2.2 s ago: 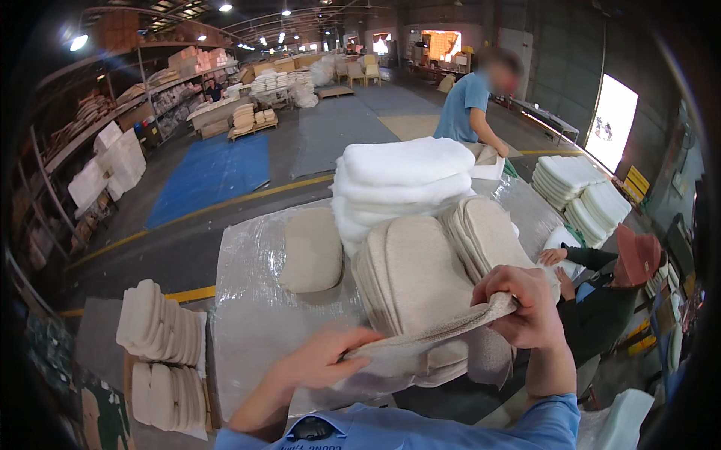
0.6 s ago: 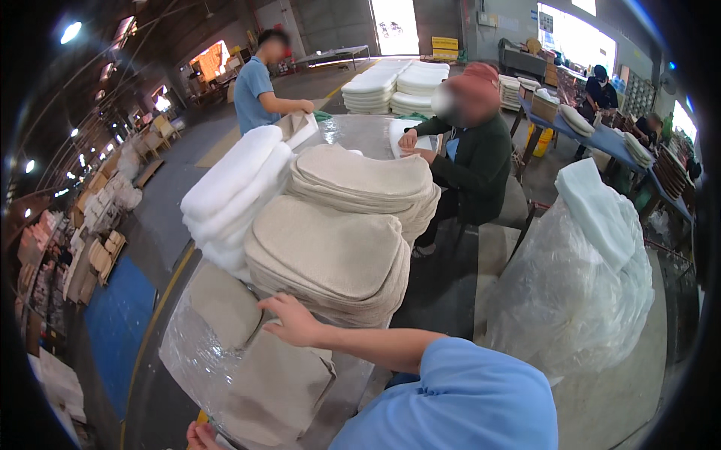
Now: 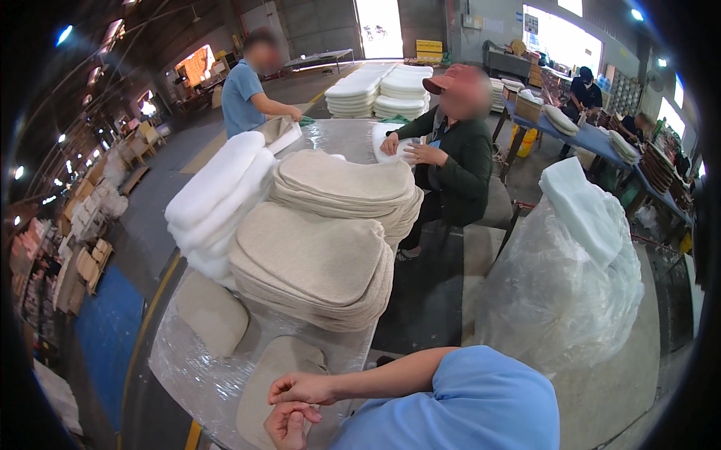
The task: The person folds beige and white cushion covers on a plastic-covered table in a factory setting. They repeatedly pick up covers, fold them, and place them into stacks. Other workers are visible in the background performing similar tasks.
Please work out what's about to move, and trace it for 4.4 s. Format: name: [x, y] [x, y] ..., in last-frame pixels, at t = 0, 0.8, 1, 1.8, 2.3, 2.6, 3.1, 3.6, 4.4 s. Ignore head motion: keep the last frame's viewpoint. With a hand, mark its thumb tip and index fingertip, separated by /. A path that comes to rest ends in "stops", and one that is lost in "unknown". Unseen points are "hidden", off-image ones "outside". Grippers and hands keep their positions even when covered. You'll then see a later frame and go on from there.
beige cushion cover: [276, 377] [281, 391] [282, 390] [281, 398] [247, 356] [255, 357] stops
white cushion pad: [215, 178] [215, 178] [215, 178] [215, 178] [215, 178] [215, 178] [215, 178] [223, 168] [221, 158]
left hand: [297, 411]/[306, 406] [272, 417]/[261, 412] [256, 431]/[241, 433] [254, 430]/[248, 428] [210, 402]/[204, 400] [217, 396]/[219, 395] [162, 229]/[166, 232] [175, 208]/[173, 218] [181, 190]/[183, 192]
right hand: [271, 401]/[270, 405] [321, 379]/[315, 359] [325, 374]/[321, 351] [308, 365]/[309, 362] [274, 334]/[276, 320] [325, 357]/[322, 357] [315, 263]/[313, 263] [320, 277]/[316, 277] [316, 279]/[313, 279]

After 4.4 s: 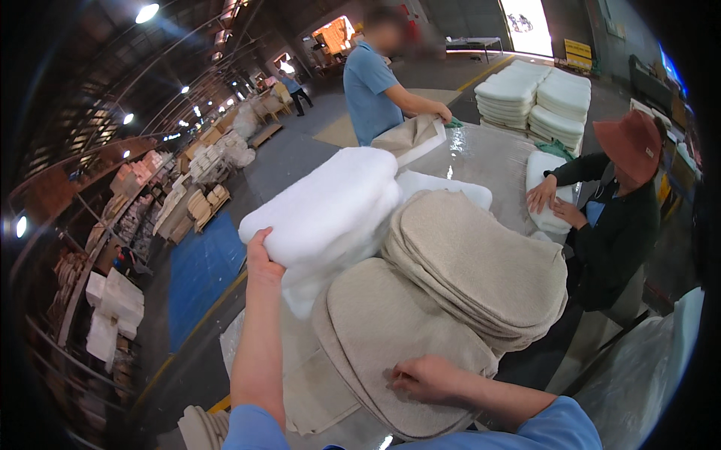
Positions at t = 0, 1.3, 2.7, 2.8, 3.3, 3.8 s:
white cushion pad: [319, 202] outside outside outside outside outside
left hand: [268, 225]/[275, 220] outside outside [251, 445]/[263, 448] outside outside
right hand: [395, 387]/[396, 378] outside [355, 431]/[361, 418] [362, 424]/[370, 418] [390, 432]/[371, 431] [389, 438]/[379, 441]

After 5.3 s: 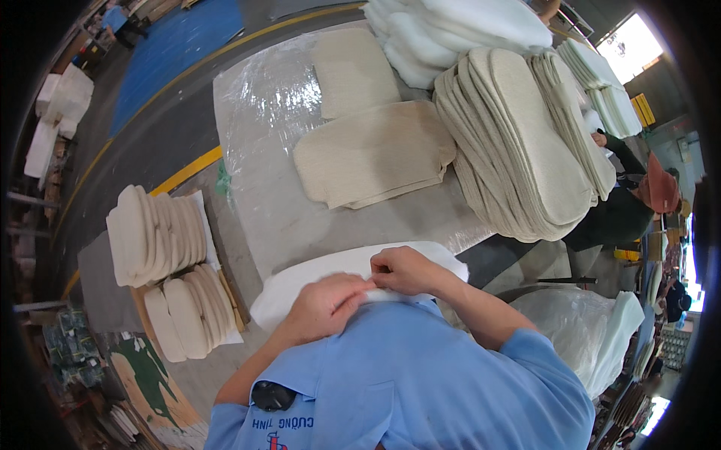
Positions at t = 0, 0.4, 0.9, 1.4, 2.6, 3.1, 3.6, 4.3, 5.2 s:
white cushion pad: [358, 273] [353, 279] [362, 274] [375, 272] [387, 274] [350, 280] [347, 287] [347, 284] [355, 284]
left hand: [362, 297]/[369, 283] [376, 309]/[390, 294] [375, 295]/[377, 274] [376, 290]/[375, 269] [335, 258]/[337, 243] [335, 324]/[344, 300] [293, 267]/[283, 249] [285, 289]/[280, 283] [322, 331]/[325, 291]
right hand: [370, 284]/[382, 278] [370, 271]/[377, 270] [382, 289]/[378, 263] [413, 256]/[411, 250] [454, 231]/[452, 226] [363, 278]/[377, 276] [357, 268]/[371, 268] [354, 248]/[365, 250] [364, 245]/[366, 242]

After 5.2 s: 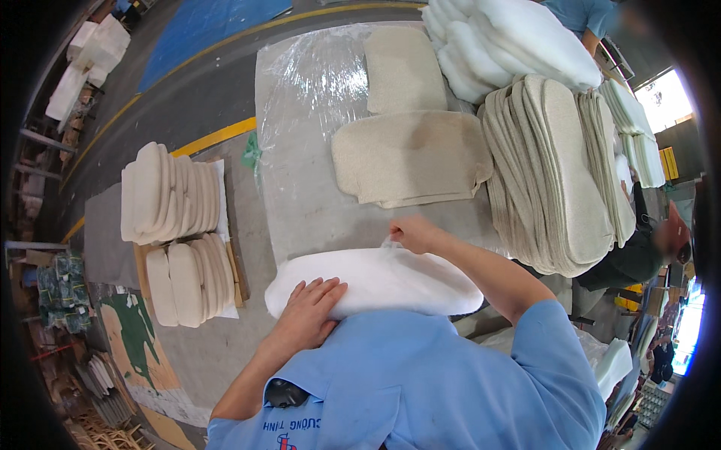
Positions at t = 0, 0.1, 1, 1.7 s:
white cushion pad: [372, 282] [370, 282] [389, 245] [386, 230]
left hand: [331, 324]/[343, 285] [330, 324]/[342, 284] [364, 250]/[369, 223] [367, 244]/[366, 212]
right hand: [387, 245]/[389, 242] [381, 254]/[382, 251] [520, 262]/[515, 259] [439, 223]/[434, 229]

